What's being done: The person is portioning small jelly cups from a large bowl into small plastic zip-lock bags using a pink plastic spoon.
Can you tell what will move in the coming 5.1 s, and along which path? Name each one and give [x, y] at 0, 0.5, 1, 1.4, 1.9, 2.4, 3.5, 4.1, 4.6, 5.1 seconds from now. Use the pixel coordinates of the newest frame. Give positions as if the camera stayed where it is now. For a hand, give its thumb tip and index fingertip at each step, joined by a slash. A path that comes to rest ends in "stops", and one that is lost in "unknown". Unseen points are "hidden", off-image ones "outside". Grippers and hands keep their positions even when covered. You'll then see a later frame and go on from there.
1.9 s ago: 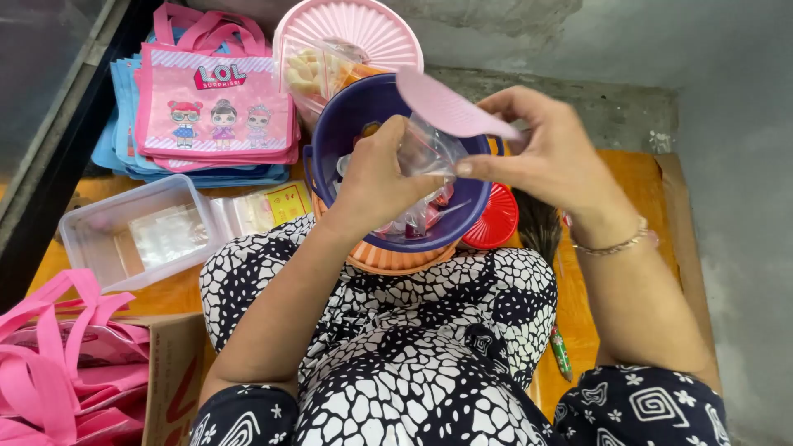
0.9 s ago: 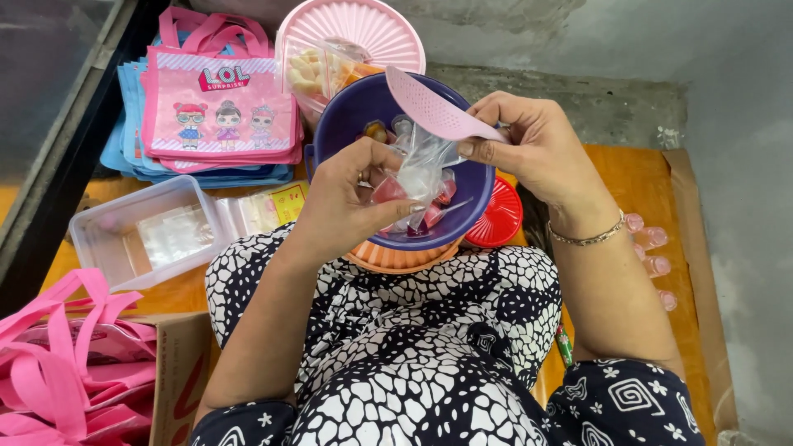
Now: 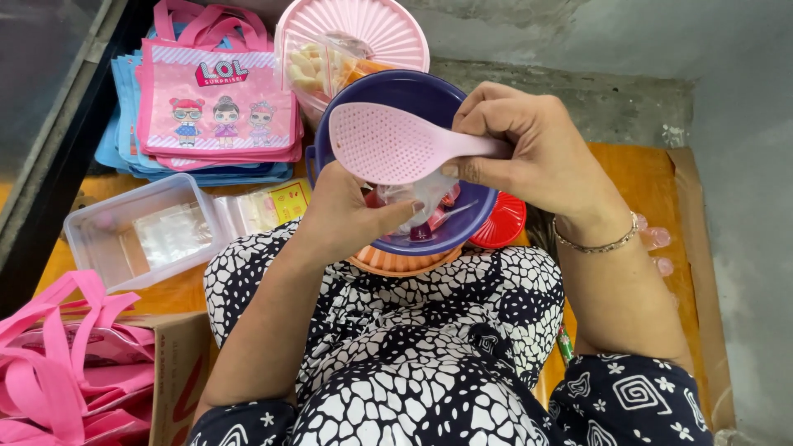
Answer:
pink plastic spoon: [411, 145] [407, 157] [417, 135] [512, 108] [527, 144] [412, 110] [444, 50] [477, 160] [484, 144] [437, 143]
clear zip-lock bag: [415, 193] [421, 204] [408, 187] [365, 144] [391, 151] [407, 181] [400, 127] [400, 110] [400, 106] [371, 88]
left hand: [414, 204]/[416, 170] [411, 209]/[404, 155] [420, 216]/[415, 169] [382, 192]/[364, 163] [403, 206]/[387, 177] [419, 225]/[406, 200] [362, 151]/[365, 125] [361, 149]/[362, 114] [374, 161]/[360, 113] [344, 154]/[327, 108]
right hand: [444, 171]/[453, 158] [454, 176]/[461, 169] [439, 165]/[466, 168] [531, 160]/[531, 155] [525, 191]/[523, 198] [424, 190]/[431, 156] [441, 123]/[452, 125] [507, 178]/[506, 162] [512, 176]/[506, 154] [489, 152]/[464, 151]

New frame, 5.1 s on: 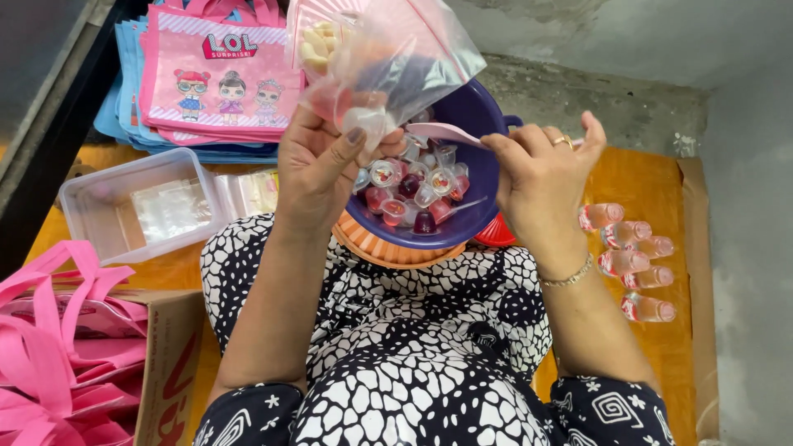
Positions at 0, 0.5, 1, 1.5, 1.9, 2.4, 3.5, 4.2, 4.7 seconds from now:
pink plastic spoon: [456, 134] [389, 169] [509, 147] [450, 189] [450, 145] [463, 185] [476, 188] [599, 132] [530, 126]
clear zip-lock bag: [396, 69] [363, 64] [372, 66] [370, 73] [374, 73] [375, 72] [382, 69] [450, 129] [429, 134]
purple jelly cup: hidden hidden hidden hidden hidden hidden [445, 197] [571, 137] [507, 129]
left hand: [362, 138]/[348, 88] [337, 128]/[323, 86] [346, 123]/[332, 80] [345, 126]/[331, 85] [346, 126]/[334, 85] [347, 127]/[336, 85] [350, 128]/[337, 86] [409, 159]/[414, 128] [394, 118]/[404, 126]
right hand: [510, 147]/[484, 144] [415, 168]/[416, 172] [560, 135]/[531, 149] [479, 174]/[463, 186] [482, 152]/[479, 145] [498, 178]/[486, 184] [505, 188]/[492, 179] [644, 141]/[634, 123] [574, 130]/[564, 116]

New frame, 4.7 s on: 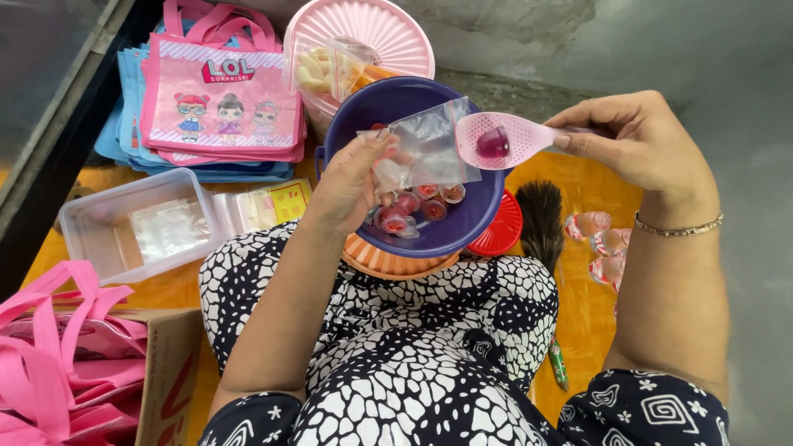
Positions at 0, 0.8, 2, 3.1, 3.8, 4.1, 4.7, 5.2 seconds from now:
pink plastic spoon: [513, 139] [495, 125] [466, 130] [427, 143] [437, 106] [454, 79] [462, 56] [500, 33]
clear zip-lock bag: [419, 149] [418, 143] [402, 145] [380, 147] [376, 133] [381, 135] [398, 126] [416, 122]
purple jelly cup: [492, 142] [463, 134] [429, 152] [403, 158] [407, 135] [411, 140] [424, 125] [403, 143]
left hand: [385, 134]/[395, 141] [402, 157]/[399, 139] [398, 157]/[399, 138] [382, 165]/[397, 125] [385, 156]/[383, 121] [388, 156]/[390, 127] [376, 144]/[390, 119] [398, 169]/[380, 158]
right hand: [553, 141]/[544, 129] [529, 131]/[527, 121] [506, 134]/[506, 127] [465, 158]/[473, 154] [459, 166]/[480, 169] [409, 176]/[428, 135] [442, 121]/[437, 111] [474, 110]/[469, 112]

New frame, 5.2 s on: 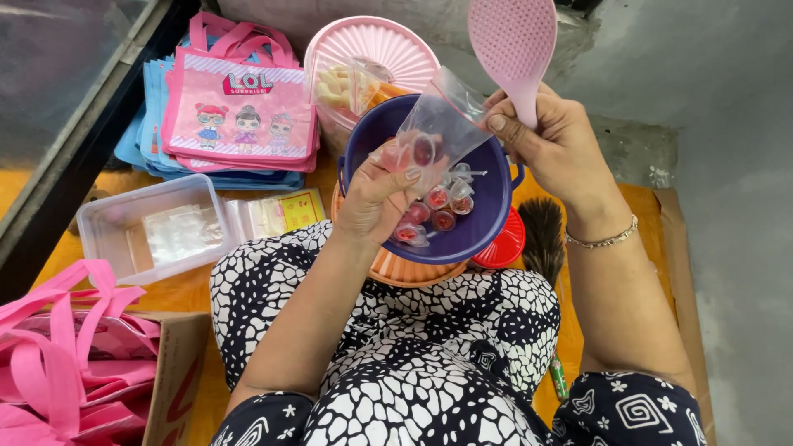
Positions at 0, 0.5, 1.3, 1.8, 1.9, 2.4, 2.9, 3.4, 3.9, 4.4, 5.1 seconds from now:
pink plastic spoon: [517, 52] [446, 113] [442, 117] [441, 107] [439, 109] [513, 86] [554, 125] [506, 148] [462, 144] [409, 176] [477, 235]
clear zip-lock bag: [436, 130] [417, 161] [411, 158] [416, 158] [412, 161] [434, 141] [439, 121] [435, 118] [402, 118] [379, 112] [419, 119]
purple jelly cup: [423, 150] [421, 158] [409, 154] [411, 155] [405, 157] [404, 152] [411, 137] [410, 139] [371, 138] [352, 130] [385, 137]
left hand: [416, 174]/[400, 163] [427, 175]/[419, 138] [433, 170]/[423, 147] [424, 165]/[416, 146] [425, 167]/[415, 143] [417, 159]/[407, 144] [411, 149]/[412, 118] [408, 153]/[409, 117] [368, 155]/[358, 108] [347, 147]/[344, 108] [381, 152]/[377, 115]
right hand: [490, 121]/[486, 123] [439, 177]/[445, 164] [434, 174]/[436, 163] [431, 174]/[433, 152] [427, 170]/[429, 151] [485, 145]/[485, 142] [552, 172]/[553, 154] [546, 174]/[533, 158] [501, 151]/[485, 145] [460, 185]/[438, 175] [542, 234]/[501, 224]

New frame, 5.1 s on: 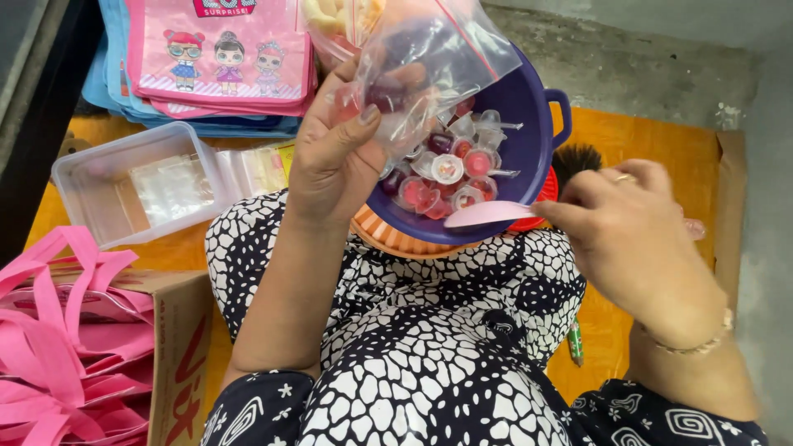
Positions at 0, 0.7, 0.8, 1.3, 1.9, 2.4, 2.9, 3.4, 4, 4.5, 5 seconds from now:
pink plastic spoon: [502, 213] [473, 192] [454, 212] [491, 115] [459, 197] [523, 125] [531, 176] [549, 167] [499, 123] [536, 130] [541, 141]
clear zip-lock bag: [434, 68] [442, 81] [445, 82] [437, 86] [437, 88] [444, 90] stops
purple jelly cup: [385, 95] [401, 109] [404, 110] [399, 115] [398, 116] [404, 124] [414, 125] [412, 120] [405, 122] stops
left hand: [379, 118]/[375, 61] [394, 129]/[394, 75] [397, 130]/[397, 75] [393, 131]/[394, 76] [391, 134]/[391, 81] [393, 149]/[400, 87] [406, 167]/[406, 83] [396, 144]/[403, 85] [388, 143]/[401, 83] [384, 144]/[398, 81] [390, 147]/[399, 81]
right hand: [585, 216]/[533, 201] [533, 204]/[514, 189] [525, 227]/[490, 203] [509, 124]/[502, 109] [521, 203]/[497, 192] [570, 145]/[559, 123] [574, 206]/[570, 184] [596, 195]/[593, 184] [532, 127]/[516, 132] [596, 149]/[590, 143] [591, 167]/[589, 151]

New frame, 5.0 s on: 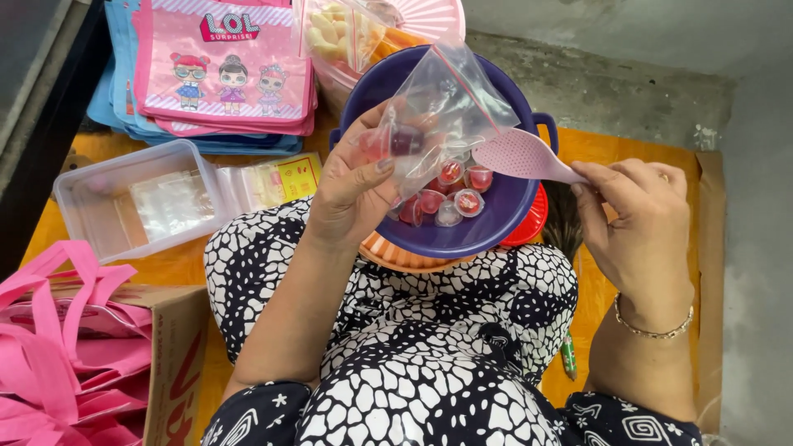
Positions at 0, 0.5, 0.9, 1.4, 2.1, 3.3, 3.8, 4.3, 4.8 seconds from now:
pink plastic spoon: [530, 160] [522, 172] [530, 171] [488, 142] hidden [430, 209] [426, 205] [502, 131] [493, 141]
clear zip-lock bag: [444, 114] [446, 112] [443, 113] [433, 107] [432, 112] [431, 114] [429, 111] [424, 111] [413, 102]
purple jelly cup: [405, 140] [413, 140] [409, 141] [394, 137] [396, 136] [392, 140] [393, 139] [385, 139] [374, 130]
left hand: [391, 165]/[399, 104] [412, 180]/[405, 108] [405, 176]/[401, 109] [391, 168]/[389, 104] [393, 170]/[391, 104] [396, 166]/[388, 104] [395, 166]/[389, 104] [385, 157]/[385, 100] [366, 143]/[380, 95]
right hand: [577, 184]/[574, 169] [562, 199]/[561, 187] [575, 200]/[576, 186] [517, 149]/[507, 145] [453, 160]/[455, 176] [459, 224]/[452, 212] [470, 212]/[462, 203] [535, 161]/[532, 152] [529, 151]/[528, 143]

